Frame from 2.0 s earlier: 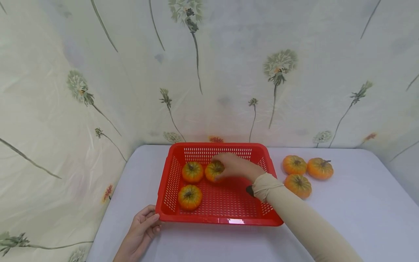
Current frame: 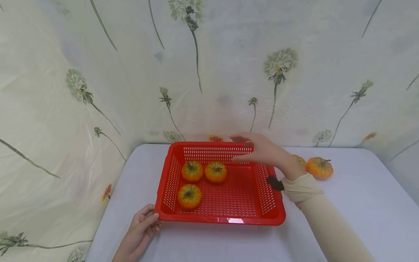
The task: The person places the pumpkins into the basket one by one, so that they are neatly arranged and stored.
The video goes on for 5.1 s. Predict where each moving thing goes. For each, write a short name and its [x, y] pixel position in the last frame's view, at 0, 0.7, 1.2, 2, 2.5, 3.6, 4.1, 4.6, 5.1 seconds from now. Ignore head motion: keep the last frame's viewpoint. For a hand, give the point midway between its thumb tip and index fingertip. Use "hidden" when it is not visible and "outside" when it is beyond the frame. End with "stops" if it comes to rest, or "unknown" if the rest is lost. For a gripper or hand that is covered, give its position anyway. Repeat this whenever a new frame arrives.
small orange pumpkin: [298, 185] [298, 185] [298, 185] [297, 186] [297, 186] [298, 185] [300, 176] [296, 168] [282, 168]
right hand: [238, 148] [269, 147] [289, 161] [302, 181] [299, 181] [301, 180] [304, 173] [301, 166] [286, 165]

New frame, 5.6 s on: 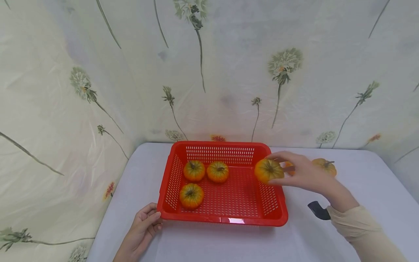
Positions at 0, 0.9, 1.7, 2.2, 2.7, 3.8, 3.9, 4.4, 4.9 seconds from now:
small orange pumpkin: [269, 172] [230, 193] [233, 201] [227, 199] [223, 198] stops
right hand: [273, 169] [246, 179] [238, 192] [229, 193] [225, 191] [276, 147] [287, 146] [303, 163] [300, 164]

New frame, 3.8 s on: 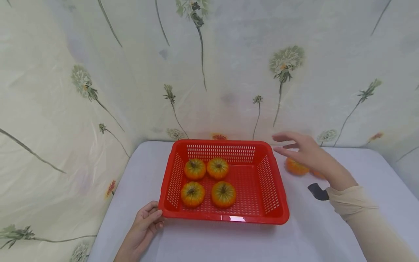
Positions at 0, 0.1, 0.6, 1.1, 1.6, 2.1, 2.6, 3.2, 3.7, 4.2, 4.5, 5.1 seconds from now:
small orange pumpkin: [297, 165] [297, 165] [297, 165] [300, 164] [299, 165] [298, 165] [296, 162] [292, 157] [288, 154] [276, 153] [268, 153] [252, 158]
right hand: [278, 145] [288, 144] [305, 162] [302, 163] [302, 163] [300, 163] [299, 160] [295, 154] [292, 151] [281, 151] [272, 152] [255, 157]

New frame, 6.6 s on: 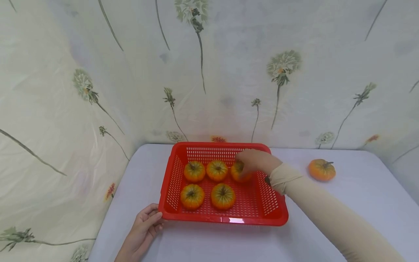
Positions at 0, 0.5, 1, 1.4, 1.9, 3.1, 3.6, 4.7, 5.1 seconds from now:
orange pumpkin with a long stem: [322, 170] [322, 170] [322, 170] [322, 170] [322, 170] [316, 177] [312, 179] [289, 168] [276, 170]
right hand: [243, 170] [245, 166] [252, 157] [275, 150] [307, 156] [318, 171] [314, 173] [291, 164] [279, 168]

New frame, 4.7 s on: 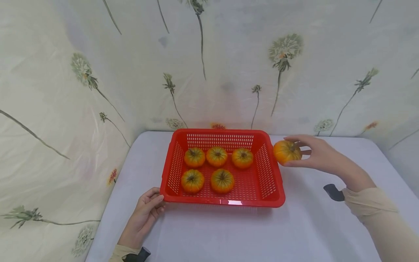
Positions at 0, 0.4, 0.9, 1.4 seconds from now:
orange pumpkin with a long stem: [287, 153] [274, 155] [260, 162] [248, 170]
right hand: [289, 151] [277, 155] [261, 160] [249, 168]

